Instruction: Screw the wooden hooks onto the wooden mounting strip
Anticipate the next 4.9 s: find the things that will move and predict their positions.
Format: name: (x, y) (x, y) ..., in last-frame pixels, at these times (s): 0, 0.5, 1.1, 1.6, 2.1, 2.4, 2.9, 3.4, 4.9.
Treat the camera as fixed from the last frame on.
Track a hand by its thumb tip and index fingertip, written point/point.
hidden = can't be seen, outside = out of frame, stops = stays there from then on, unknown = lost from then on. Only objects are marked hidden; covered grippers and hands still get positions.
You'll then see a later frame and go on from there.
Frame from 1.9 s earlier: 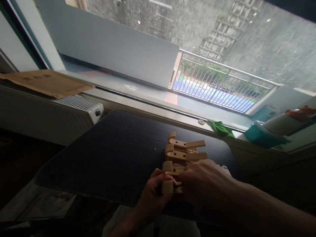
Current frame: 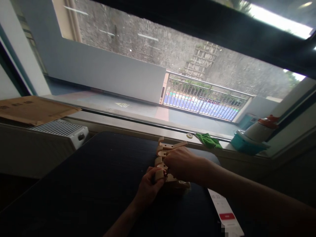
wooden hook: (169, 178) (170, 178) (170, 178) (171, 178) (170, 168) stops
left hand: (166, 178)/(166, 173) (166, 178)/(166, 173) (166, 178)/(166, 173) (166, 178)/(166, 174) (167, 172)/(167, 162) (163, 175)/(168, 163) (166, 171)/(167, 163) (168, 169)/(167, 163) (170, 166)/(167, 164)
right hand: (171, 168)/(172, 171) (175, 173)/(172, 172) (168, 166)/(173, 165) (172, 166)/(177, 169) (170, 153)/(168, 150) (167, 148)/(163, 145) (171, 147)/(169, 145) stops

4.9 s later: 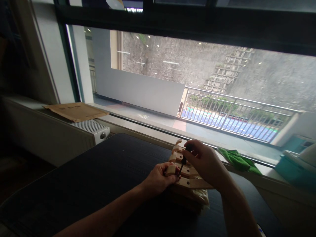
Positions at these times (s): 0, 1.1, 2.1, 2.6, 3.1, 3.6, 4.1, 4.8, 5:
right hand: (184, 151)/(184, 150) (183, 151)/(183, 149) (184, 152)/(183, 149) (184, 151)/(182, 145) (183, 149)/(181, 146) (185, 147)/(182, 146) (183, 149)/(183, 150) (182, 149)/(184, 151) (181, 151)/(179, 146)

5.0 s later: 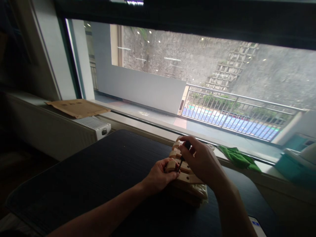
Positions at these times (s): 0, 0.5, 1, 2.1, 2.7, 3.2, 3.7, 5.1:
right hand: (181, 147)/(179, 143) (181, 146)/(182, 145) (183, 144)/(185, 145) (185, 144)/(188, 146) (183, 145)/(184, 146) (185, 145)/(185, 146) (184, 146)/(182, 146) (186, 143)/(189, 147)

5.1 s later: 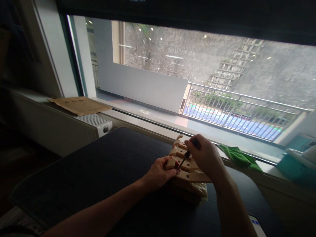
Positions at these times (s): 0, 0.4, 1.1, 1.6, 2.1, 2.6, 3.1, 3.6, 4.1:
right hand: (187, 141)/(189, 145) (184, 146)/(183, 143) (184, 145)/(184, 145) (185, 145)/(181, 142) (185, 143)/(183, 139) (184, 141)/(183, 141) (182, 140)/(185, 145) (182, 139)/(183, 142) (184, 142)/(186, 143)

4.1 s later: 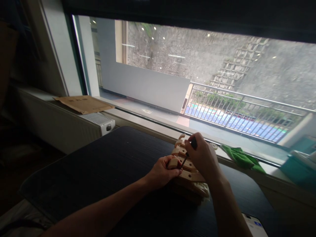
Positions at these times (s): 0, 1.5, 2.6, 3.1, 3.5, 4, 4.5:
right hand: (187, 142)/(188, 142) (186, 144)/(187, 145) (188, 146)/(190, 148) (187, 146)/(187, 147) (188, 143)/(192, 147) (189, 141)/(193, 150) (186, 143)/(189, 147)

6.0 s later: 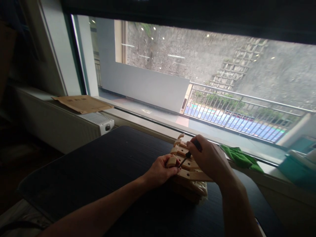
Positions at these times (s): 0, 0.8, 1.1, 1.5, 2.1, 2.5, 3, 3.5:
right hand: (189, 143)/(191, 147) (184, 144)/(187, 146) (190, 141)/(195, 148) (187, 144)/(192, 148) (186, 145)/(187, 141) (185, 144)/(186, 146) (188, 140)/(192, 145) (186, 143)/(189, 146)

